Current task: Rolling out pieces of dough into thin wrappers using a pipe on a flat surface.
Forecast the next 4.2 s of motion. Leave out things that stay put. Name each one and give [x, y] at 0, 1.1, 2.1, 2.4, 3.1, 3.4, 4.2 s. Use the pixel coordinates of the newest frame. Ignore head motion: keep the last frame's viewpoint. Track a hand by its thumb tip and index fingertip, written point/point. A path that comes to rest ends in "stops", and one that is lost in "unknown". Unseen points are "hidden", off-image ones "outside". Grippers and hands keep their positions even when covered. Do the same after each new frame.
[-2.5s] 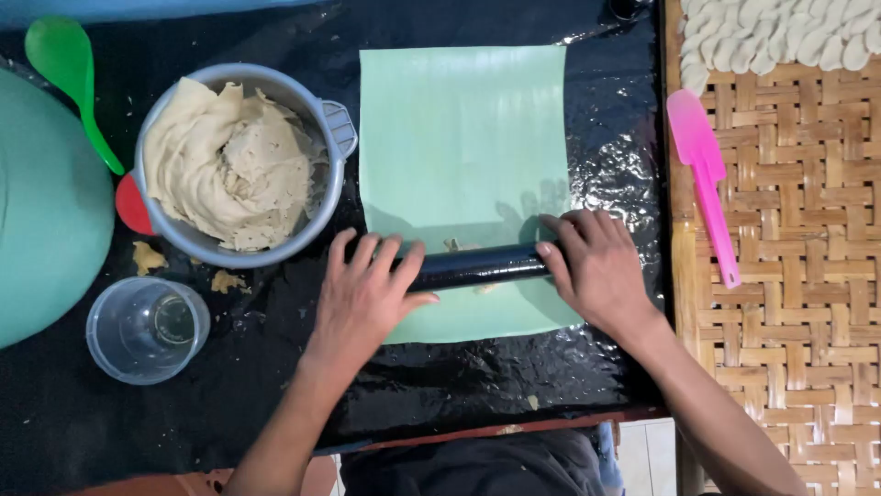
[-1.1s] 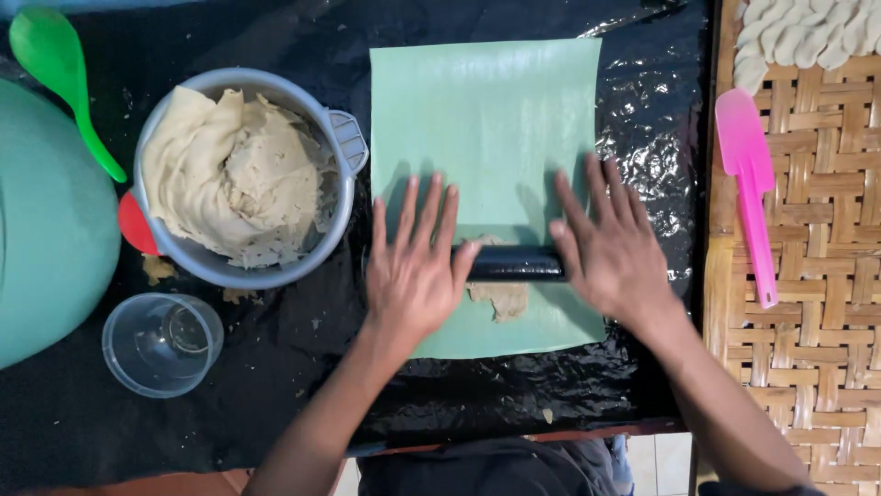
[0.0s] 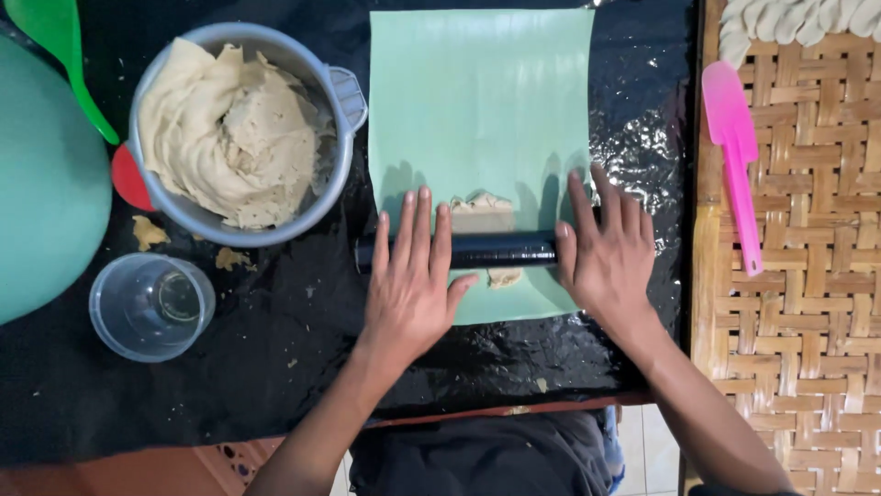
black rolling pipe: [496, 251] [499, 237] [517, 245] [501, 214] [510, 268] [500, 274] [496, 289]
flattened dough piece: [486, 234] [486, 234] [486, 234] [501, 253] [497, 296] stops
left hand: [475, 279]/[440, 206] [471, 214]/[434, 161] [459, 287]/[442, 236] [442, 280]/[416, 236] [456, 309]/[438, 263] [468, 298]/[442, 241] [454, 321]/[444, 275]
right hand: [562, 225]/[575, 178] [547, 204]/[558, 151] [524, 315]/[535, 295] [521, 266]/[520, 254] [576, 280]/[584, 261] [550, 273]/[565, 216] [562, 312]/[584, 268]

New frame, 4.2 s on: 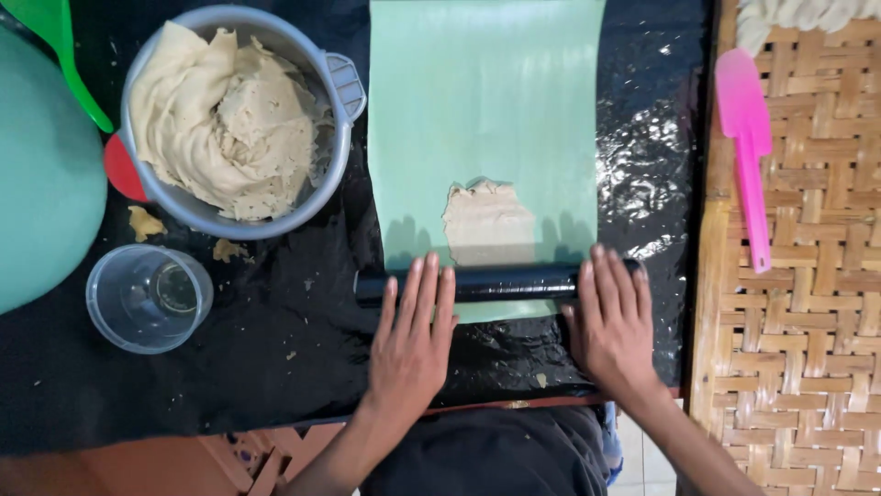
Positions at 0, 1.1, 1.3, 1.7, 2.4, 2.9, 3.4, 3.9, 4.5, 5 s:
black rolling pipe: [498, 284] [496, 282] [496, 261] [503, 230] [490, 186] [484, 238] [491, 199] [509, 193] [477, 256] [469, 265]
light green mat: [486, 157] [486, 157] [486, 157] [486, 157] [486, 157] [494, 254] [495, 249] [495, 194] [493, 203] [493, 203]
left hand: [455, 317]/[445, 270] [471, 294]/[442, 238] [478, 247]/[451, 190] [493, 181]/[468, 133] [465, 216]/[457, 162] [459, 266]/[458, 214] [462, 234]/[457, 182] [459, 228]/[460, 179] [450, 284]/[451, 240] [449, 292]/[450, 245]
right hand: [566, 307]/[589, 263] [546, 282]/[564, 228] [553, 238]/[569, 183] [567, 144]/[594, 92] [585, 125]/[588, 108] [579, 206]/[586, 176] [568, 279]/[569, 231] [573, 239]/[599, 203] [598, 251]/[603, 234] [520, 238]/[500, 213]

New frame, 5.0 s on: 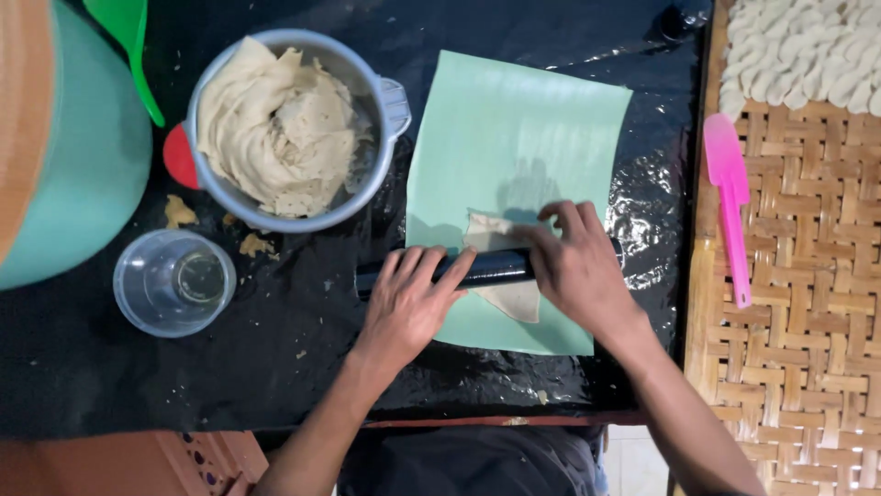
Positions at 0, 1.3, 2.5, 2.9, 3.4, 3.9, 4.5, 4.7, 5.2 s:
black rolling pipe: [486, 269] [512, 224] [509, 247] [513, 201] [508, 189] [499, 261] [498, 270] [499, 237] [497, 255]
left hand: [463, 294]/[471, 248] [504, 188]/[499, 137] [493, 261]/[475, 200] [504, 150]/[480, 88] [493, 213]/[492, 166] [498, 269]/[477, 212] [496, 281]/[472, 225] [506, 219]/[479, 159] [501, 264]/[478, 205]
right hand: [534, 249]/[517, 224] [580, 164]/[602, 123] [557, 239]/[575, 190] [568, 131]/[599, 83] [601, 111]/[604, 92] [559, 252]/[578, 207] [548, 262]/[569, 213] [557, 205]/[573, 159] [538, 258]/[571, 205]

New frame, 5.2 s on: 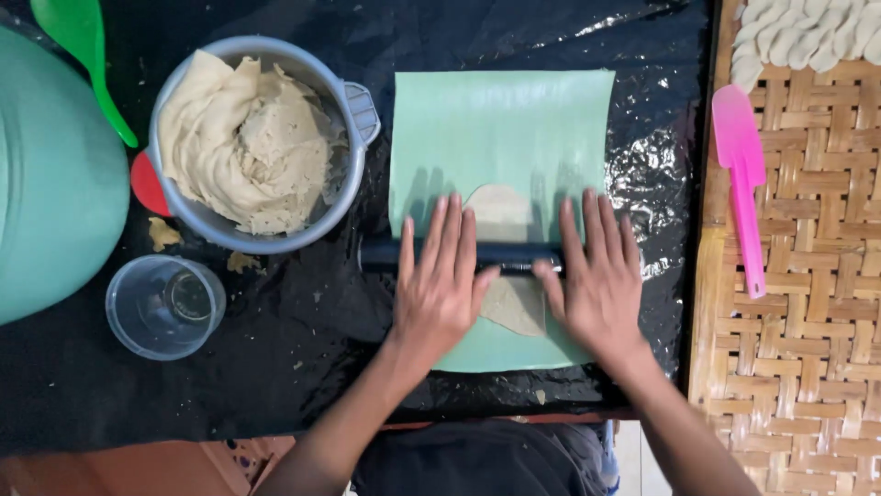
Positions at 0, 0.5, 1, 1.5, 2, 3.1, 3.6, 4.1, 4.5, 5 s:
black rolling pipe: [496, 258] [504, 195] [512, 165] [416, 180] [384, 192] stops
pink spatula: [741, 182] [741, 182] [741, 182] [745, 203] [746, 202] [205, 295] [220, 243] [277, 198] [271, 221] [375, 283]
small dough lump: hidden hidden hidden hidden hidden hidden hidden [313, 121] [312, 120] [413, 201]
left hand: [496, 270]/[465, 210] [517, 142]/[486, 67] [507, 190]/[483, 148] [422, 260]/[379, 227] [389, 302]/[342, 275] [211, 262]/[215, 286] [226, 210]/[232, 228] [284, 173]/[291, 179] [268, 193]/[268, 190] [372, 295]/[368, 268]
right hand: [538, 261]/[572, 200] [564, 159]/[583, 106] [602, 55]/[616, 30] [727, 225]/[760, 212] [734, 232]/[764, 228] [359, 171]/[381, 135] [359, 170]/[379, 133] [358, 171]/[379, 133] [361, 170]/[382, 130] [481, 393]/[466, 329]

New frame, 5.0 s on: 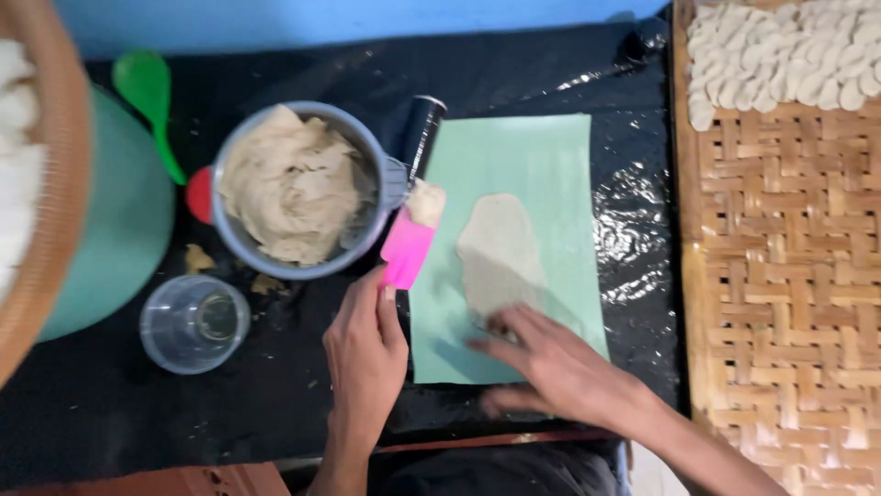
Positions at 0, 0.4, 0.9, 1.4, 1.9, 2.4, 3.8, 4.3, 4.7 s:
black rolling pipe: [405, 207] [405, 207] [405, 207] [405, 207] [405, 207] [459, 227] [514, 304] [514, 283] [514, 248]
light green mat: [507, 248] [496, 205] [487, 199] stops
pink spatula: [391, 278] [480, 293] [476, 314] [430, 311] [317, 193] stops
small dough lump: [427, 204] [549, 248] [543, 277] [533, 274] stops
left hand: [388, 289]/[385, 266] [475, 313]/[486, 272] [472, 344]/[499, 289] [421, 342]/[447, 284] [366, 245]/[365, 216] [440, 297]/[413, 253] [492, 317]/[500, 282] [517, 275]/[492, 219] [519, 191]/[492, 137]
right hand: [488, 390]/[472, 327] [519, 356]/[499, 328] [543, 343]/[537, 325] [540, 344]/[535, 325] [540, 344]/[530, 324] [539, 344]/[541, 319] [575, 327]/[594, 280] [572, 261]/[583, 218] [583, 171]/[599, 140]

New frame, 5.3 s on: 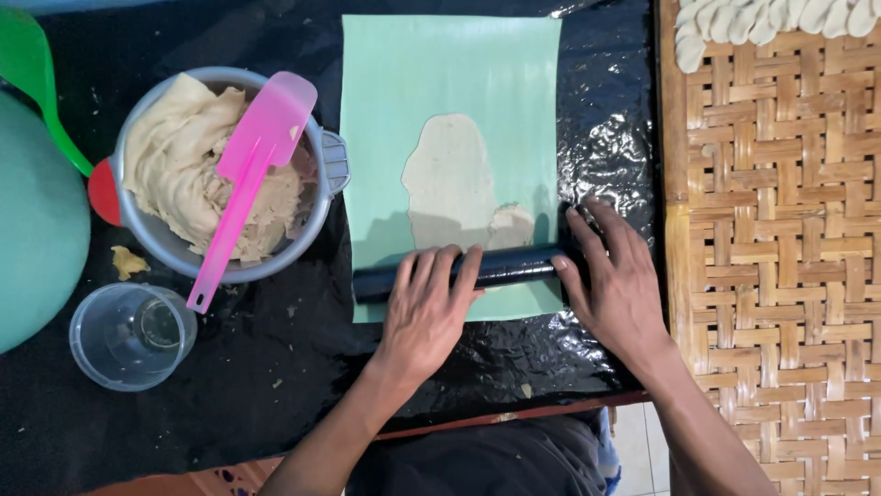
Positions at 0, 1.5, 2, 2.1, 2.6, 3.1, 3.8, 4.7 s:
black rolling pipe: [491, 269] [491, 209] [486, 222] [488, 226] [490, 268] [490, 277] [496, 236] [502, 293]
left hand: [478, 293]/[473, 247] [488, 231]/[491, 179] [494, 226]/[461, 165] [493, 249]/[464, 182] [467, 290]/[477, 251] [487, 298]/[471, 236] [497, 202]/[468, 146] [477, 317]/[480, 272]
right hand: [558, 260]/[576, 211] [577, 119]/[579, 95] [554, 176]/[575, 121] [561, 197]/[578, 140] [561, 283]/[569, 240] [551, 288]/[567, 240] [557, 185]/[585, 124] [566, 313]/[588, 269]

